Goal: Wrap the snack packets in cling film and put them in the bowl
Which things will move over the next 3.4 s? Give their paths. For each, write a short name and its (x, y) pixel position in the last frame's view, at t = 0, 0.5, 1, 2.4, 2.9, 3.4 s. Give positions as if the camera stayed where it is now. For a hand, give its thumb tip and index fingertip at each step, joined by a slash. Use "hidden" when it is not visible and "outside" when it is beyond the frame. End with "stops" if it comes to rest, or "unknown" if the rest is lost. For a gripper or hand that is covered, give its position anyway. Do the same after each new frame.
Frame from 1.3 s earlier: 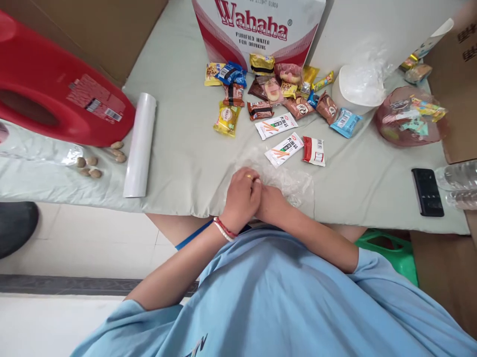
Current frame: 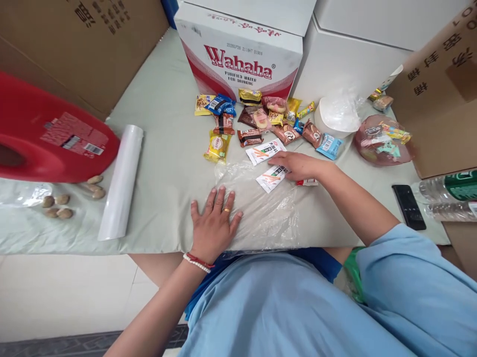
white sachet with orange stick print: (272, 178) (284, 164) (282, 142) hidden (297, 130) (297, 130)
yellow snack packet with black stripe: (276, 118) (276, 118) (276, 118) (272, 119) (278, 143) (255, 203)
right hand: (289, 174)/(268, 163) (297, 171)/(290, 159) (292, 155)/(285, 140) (277, 126)/(277, 117) (288, 141)/(292, 145) (264, 208)/(261, 197)

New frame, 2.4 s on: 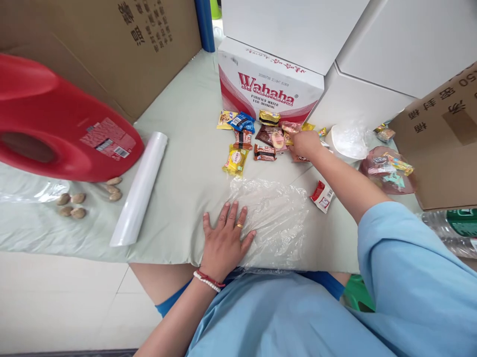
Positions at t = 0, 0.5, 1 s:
yellow snack packet with black stripe: (288, 139) (299, 165) (270, 219)
right hand: (291, 146)/(292, 137) (308, 164)/(310, 167) (277, 225)/(274, 213)

